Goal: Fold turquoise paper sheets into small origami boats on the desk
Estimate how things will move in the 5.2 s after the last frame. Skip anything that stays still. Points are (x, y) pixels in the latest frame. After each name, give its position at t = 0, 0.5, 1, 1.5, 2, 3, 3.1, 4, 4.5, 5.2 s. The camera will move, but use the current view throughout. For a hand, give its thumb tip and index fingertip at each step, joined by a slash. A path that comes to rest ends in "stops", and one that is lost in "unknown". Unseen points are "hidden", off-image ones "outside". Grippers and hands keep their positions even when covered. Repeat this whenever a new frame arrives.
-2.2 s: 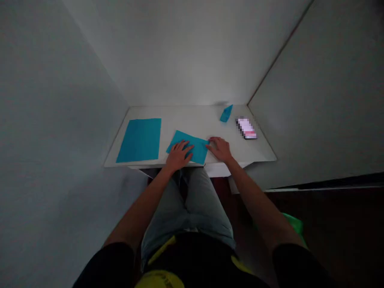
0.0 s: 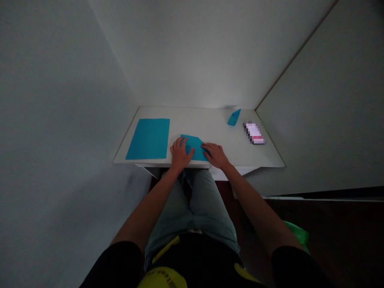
turquoise paper sheet: (195, 148) (198, 151) (199, 155) (199, 155) (199, 155) (199, 155) (199, 155) (200, 154) (200, 161) (200, 162)
left hand: (192, 148)/(187, 138) (194, 151)/(193, 143) (196, 166)/(197, 155) (194, 168)/(197, 157) (193, 162)/(195, 159) (190, 166)/(191, 154) (186, 166)/(191, 155) (185, 150)/(182, 141) (183, 167)/(188, 158) (185, 160)/(185, 150)
right hand: (203, 152)/(200, 146) (205, 151)/(201, 147) (203, 167)/(201, 153) (204, 167)/(202, 154) (206, 160)/(202, 156) (206, 167)/(208, 151) (209, 166)/(209, 152) (213, 150)/(214, 142) (214, 166)/(209, 157) (214, 159)/(212, 154)

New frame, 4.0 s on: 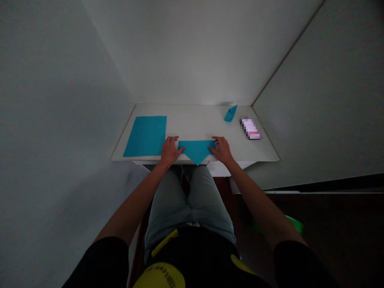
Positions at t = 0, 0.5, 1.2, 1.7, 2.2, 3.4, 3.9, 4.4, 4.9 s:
turquoise paper sheet: (197, 150) (197, 157) (197, 158) (197, 156) (198, 157) (199, 157) (199, 139) (198, 139) (198, 142)
left hand: (182, 147)/(179, 137) (180, 164)/(185, 154) (183, 157)/(182, 147) (183, 156)/(181, 146) (179, 155)/(185, 152) (184, 156)/(183, 156) (188, 145)/(184, 144) (186, 145)/(183, 146) (188, 149)/(185, 146)
right hand: (210, 146)/(211, 138) (211, 161)/(206, 153) (211, 155)/(208, 150) (210, 151)/(209, 146) (217, 152)/(213, 152) (209, 159)/(209, 156) (213, 142)/(214, 140) (210, 145)/(211, 141) (211, 144)/(211, 142)

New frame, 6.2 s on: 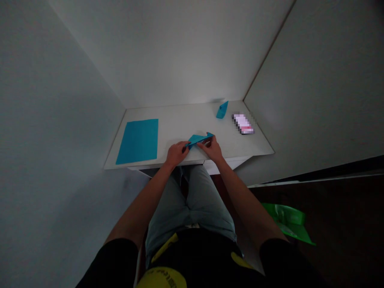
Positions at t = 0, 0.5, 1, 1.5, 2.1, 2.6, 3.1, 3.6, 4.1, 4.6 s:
turquoise paper sheet: (197, 140) (198, 142) (194, 147) (194, 151) (193, 150) (196, 156) (191, 144) (192, 152) (191, 153) (195, 152)
left hand: (187, 148)/(190, 143) (191, 147)/(191, 138) (184, 146)/(186, 142) (186, 150)/(185, 150) (190, 153)/(195, 145) (189, 162)/(194, 153) (183, 146)/(184, 144) (183, 150)/(186, 148) (189, 160)/(189, 152) (197, 161)/(198, 156)
right hand: (198, 144)/(206, 134) (203, 142)/(203, 136) (203, 146)/(201, 143) (204, 150)/(204, 151) (196, 155)/(191, 146) (202, 163)/(199, 153) (200, 145)/(202, 146) (203, 148)/(199, 146) (192, 159)/(188, 150) (199, 157)/(198, 147)

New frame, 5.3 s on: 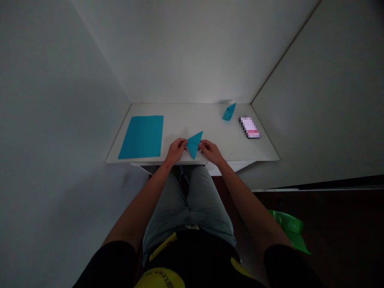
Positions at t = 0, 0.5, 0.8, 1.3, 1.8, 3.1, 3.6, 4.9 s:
left hand: (188, 140)/(187, 143) (189, 141)/(188, 143) (191, 143)/(191, 144) (189, 147)/(193, 138) (191, 145)/(191, 143) (190, 142)/(184, 139) (185, 137)/(185, 146) (176, 134)/(180, 142)
right hand: (198, 145)/(197, 144) (199, 147)/(197, 144) (199, 148)/(198, 145) (199, 144)/(196, 140) (200, 143)/(199, 143) (204, 140)/(209, 144) (202, 141)/(202, 151) (207, 149)/(206, 143)

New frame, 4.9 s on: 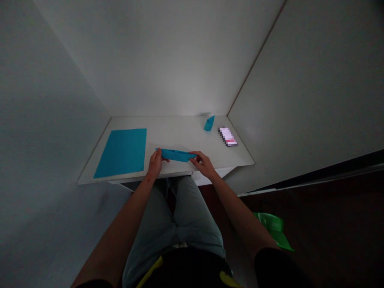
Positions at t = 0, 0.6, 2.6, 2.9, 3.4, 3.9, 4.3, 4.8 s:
turquoise paper sheet: (176, 155) (215, 136) (218, 123) stops
turquoise paper sheet: (123, 151) (123, 151) hidden (168, 149) (175, 152) (168, 156) (163, 157) (170, 150)
right hand: (190, 159)/(189, 154) (221, 146)/(220, 146) (206, 143)/(205, 145) (204, 144)/(204, 145) (192, 157)/(187, 153) (191, 157)/(188, 153) (191, 157)/(188, 153) (191, 158)/(188, 158)

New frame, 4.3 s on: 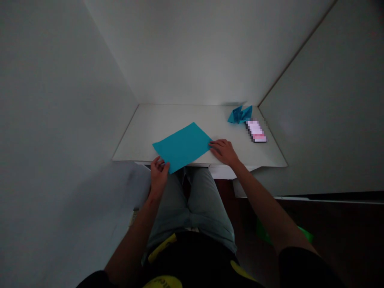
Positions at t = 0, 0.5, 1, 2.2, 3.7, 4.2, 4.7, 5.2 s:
turquoise paper sheet: (183, 146) (190, 140) (197, 143) (200, 153) (196, 152) (200, 155) stops
left hand: (168, 161)/(160, 157) (173, 135)/(174, 135) (200, 153)/(196, 141) (200, 160)/(202, 151) (191, 147)/(182, 138) (202, 165)/(201, 148) (202, 165)/(201, 150) (197, 154)/(198, 147)
right hand: (211, 149)/(208, 145) (211, 151)/(207, 150) (217, 145)/(213, 141) (212, 143)/(214, 140) (206, 152)/(201, 149) (206, 153)/(201, 149) (205, 165)/(203, 153) (209, 153)/(208, 152)

